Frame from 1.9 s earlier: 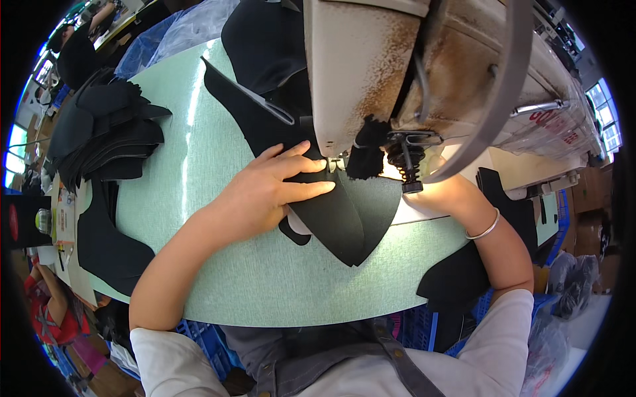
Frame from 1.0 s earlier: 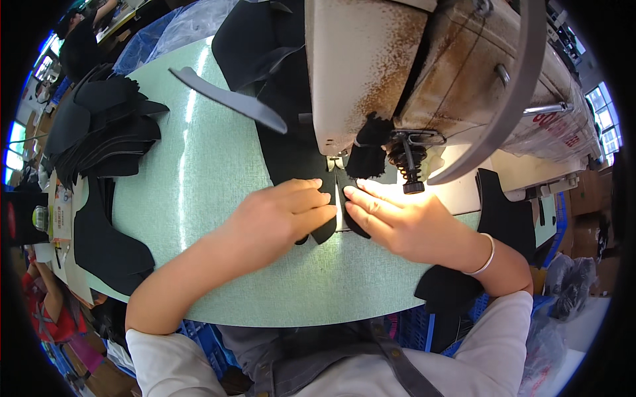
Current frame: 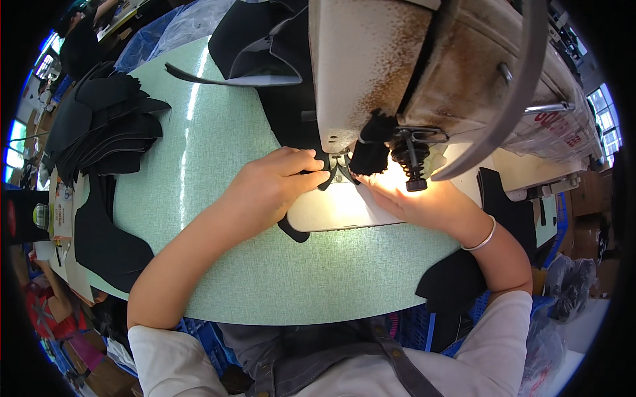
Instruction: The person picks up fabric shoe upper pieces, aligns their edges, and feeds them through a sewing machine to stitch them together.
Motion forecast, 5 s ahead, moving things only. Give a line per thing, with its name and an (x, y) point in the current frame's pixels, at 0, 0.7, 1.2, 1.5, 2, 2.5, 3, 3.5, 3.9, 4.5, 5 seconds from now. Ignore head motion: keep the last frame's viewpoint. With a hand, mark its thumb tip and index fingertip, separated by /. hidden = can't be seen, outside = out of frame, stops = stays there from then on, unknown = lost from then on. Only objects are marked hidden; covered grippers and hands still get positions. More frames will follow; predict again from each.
black fabric shoe upper piece: (509, 218) (509, 218) (509, 218) (509, 218) (487, 246) (427, 226) (386, 241) (376, 242) (361, 240) stops
black fabric shoe upper piece: (101, 239) (101, 239) (101, 239) (101, 239) (101, 244) (101, 238) (101, 234) (270, 241) (293, 237) stops
left hand: (297, 189)/(320, 176) (306, 187)/(322, 172) (306, 190)/(312, 174) (139, 279)/(110, 235) (125, 281)/(103, 248) (106, 265)/(98, 239) (81, 244)/(76, 211) (273, 274)/(292, 220) (302, 250)/(316, 205) (301, 262)/(329, 207) (305, 259)/(338, 206)
right hand: (380, 195)/(367, 181) (374, 191)/(367, 183) (376, 192)/(371, 182) (461, 265)/(453, 222) (484, 283)/(484, 244) (450, 260)/(438, 237) (405, 228)/(390, 204) (397, 226)/(364, 193) (376, 252)/(356, 217) (379, 253)/(352, 217) (371, 249)/(352, 213)

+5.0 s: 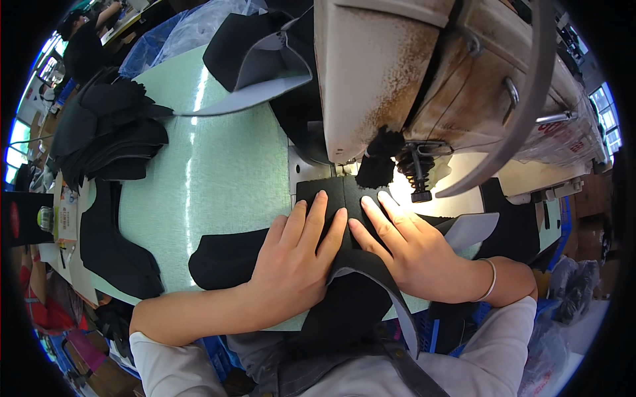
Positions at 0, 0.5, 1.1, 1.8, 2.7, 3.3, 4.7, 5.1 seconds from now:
black fabric shoe upper piece: (366, 243) (364, 227) (369, 228) (363, 213) (382, 209) (377, 209) (358, 188) (354, 188)
black fabric shoe upper piece: (303, 243) (302, 233) (303, 220) (293, 197) (294, 173) (295, 157) (294, 136) (292, 123)
left hand: (310, 265)/(343, 213) (322, 249)/(344, 202) (316, 257)/(344, 211) (286, 238)/(341, 203) (280, 208)/(330, 197) (286, 207)/(327, 194) (316, 227)/(335, 205) (310, 219)/(329, 203)
right hand: (376, 255)/(357, 220) (380, 247)/(357, 208) (388, 232)/(363, 203) (393, 223)/(368, 196) (412, 201)/(394, 192) (399, 204)/(391, 195) (378, 222)/(363, 205) (380, 215)/(359, 198)

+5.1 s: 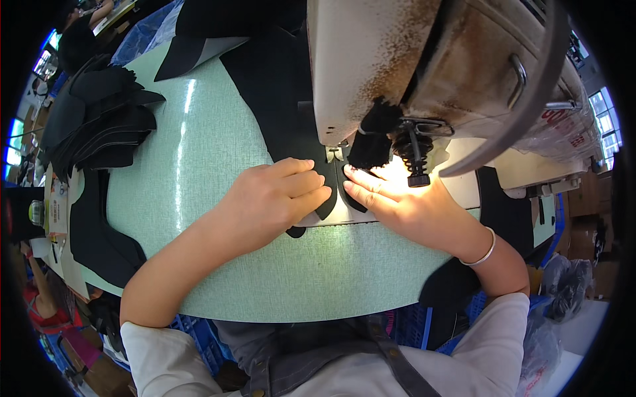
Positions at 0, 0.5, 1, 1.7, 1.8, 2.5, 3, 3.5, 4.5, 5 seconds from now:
black fabric shoe upper piece: (348, 174) (346, 162) (345, 149) hidden hidden hidden hidden hidden hidden hidden
black fabric shoe upper piece: (283, 104) (282, 85) (280, 76) (264, 27) stops
black fabric shoe upper piece: (505, 218) (505, 218) (505, 218) (505, 218) (505, 218) (491, 243) (483, 243) (381, 240) (362, 230) (360, 227)
black fabric shoe upper piece: (95, 239) (95, 239) (95, 239) (95, 239) (95, 239) (95, 239) (100, 247) (272, 235) (292, 233) (294, 230)
left hand: (301, 206)/(321, 189) (294, 184)/(316, 172) (296, 181)/(316, 167) (278, 190)/(292, 169) (210, 210)/(217, 177) (107, 273)/(97, 239) (85, 250)/(75, 223) (233, 306)/(277, 257) (311, 257)/(329, 209) (315, 253)/(332, 206)
right hand: (374, 203)/(352, 185) (389, 183)/(354, 162) (377, 190)/(375, 178) (390, 185)/(355, 159) (418, 217)/(386, 184) (470, 301)/(483, 248) (491, 254)/(498, 219) (396, 242)/(361, 217) (374, 251)/(358, 215) (370, 250)/(356, 210)

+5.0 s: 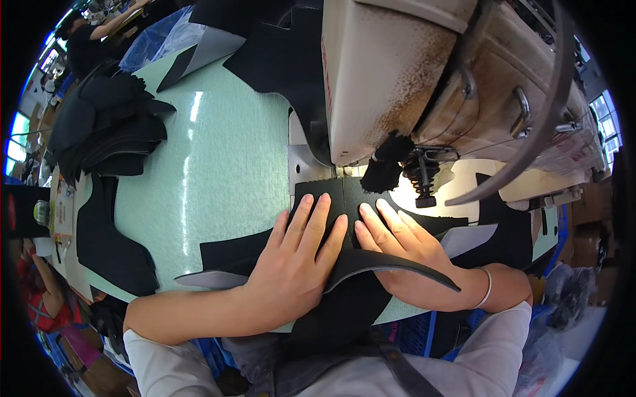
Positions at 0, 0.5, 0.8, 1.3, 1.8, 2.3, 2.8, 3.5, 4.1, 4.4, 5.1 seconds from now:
black fabric shoe upper piece: (366, 241) (365, 225) (366, 221) (367, 201) (363, 196) (375, 214) (366, 217) (370, 221) (359, 208) (356, 200) (355, 182)
black fabric shoe upper piece: (301, 243) (300, 229) (301, 219) (298, 202) (297, 183) (297, 173) (295, 167) (296, 155) (295, 140) (296, 126) (298, 103)
left hand: (321, 265)/(338, 220) (318, 255)/(338, 207) (316, 252)/(340, 205) (293, 237)/(336, 205) (283, 229)/(336, 210) (288, 229)/(333, 208) (303, 231)/(338, 205) (292, 215)/(330, 199) (297, 225)/(335, 210) (309, 222)/(339, 207) (305, 196)/(322, 185)
right hand: (375, 263)/(362, 224) (380, 243)/(364, 209) (386, 244)/(363, 211) (383, 224)/(365, 201) (383, 213)/(367, 194) (395, 218)/(375, 202) (384, 224)/(366, 207) (402, 215)/(361, 192) (389, 229)/(364, 209) (384, 223)/(361, 202) (381, 196)/(380, 185)

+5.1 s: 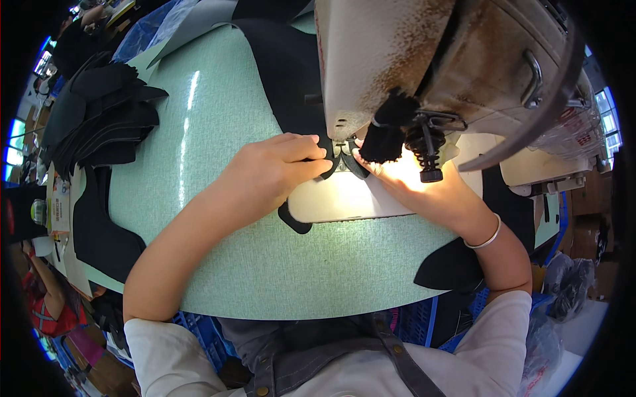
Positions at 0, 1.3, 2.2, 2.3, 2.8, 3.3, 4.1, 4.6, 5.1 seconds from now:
black fabric shoe upper piece: (293, 79) (291, 59) stops
black fabric shoe upper piece: (510, 213) (510, 213) (461, 214) (432, 224) (383, 224) (396, 217) (375, 231) (367, 227) (367, 218)
black fabric shoe upper piece: (99, 235) (99, 235) (102, 230) (99, 224) (114, 212) (270, 232) (294, 239) (301, 221) (301, 213)
left hand: (303, 178)/(320, 165) (288, 194)/(298, 169) (128, 260)/(108, 231) (111, 259)/(100, 230) (114, 231)/(116, 206) (227, 273)/(267, 225) (309, 241)/(314, 201) (316, 242)/(328, 196) (314, 237)/(343, 187)
right hand: (382, 177)/(381, 165) (399, 189)/(390, 170) (486, 240)/(471, 212) (464, 247)/(444, 227) (410, 213)/(392, 191) (409, 223)/(384, 195) (392, 245)/(370, 200) (389, 236)/(365, 205) (384, 240)/(359, 198)

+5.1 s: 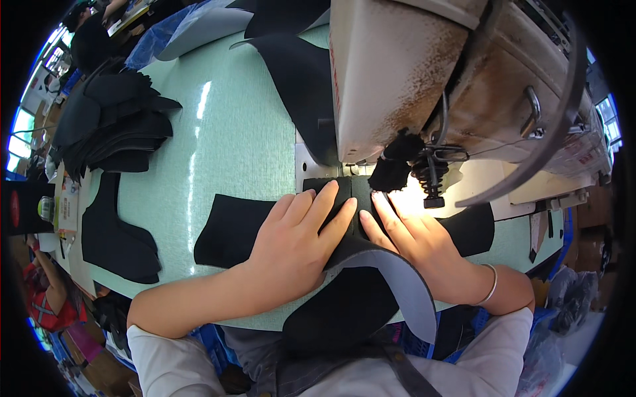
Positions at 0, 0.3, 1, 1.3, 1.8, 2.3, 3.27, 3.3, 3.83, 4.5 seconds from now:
black fabric shoe upper piece: (373, 236) (372, 224) (371, 222) (372, 213) (373, 218) (374, 215) (391, 215) (392, 214) (392, 218) (382, 226)
black fabric shoe upper piece: (310, 230) (307, 219) (307, 219) (304, 210) (307, 210) (307, 206) (307, 196) (307, 195) (309, 185) (305, 173)
left hand: (321, 252)/(351, 205) (315, 245)/(347, 198) (318, 249)/(350, 197) (315, 239)/(348, 187) (316, 242)/(350, 192) (311, 241)/(346, 196) (297, 239)/(348, 205) (297, 237)/(349, 204) (292, 236)/(345, 209) (291, 223)/(340, 203)
right hand: (388, 257)/(366, 215) (391, 255)/(367, 208) (390, 250)/(370, 207) (389, 246)/(366, 199) (391, 249)/(367, 200) (393, 238)/(367, 196) (399, 210)/(386, 197) (401, 208)/(389, 196) (411, 216)/(381, 201) (411, 215)/(366, 197)

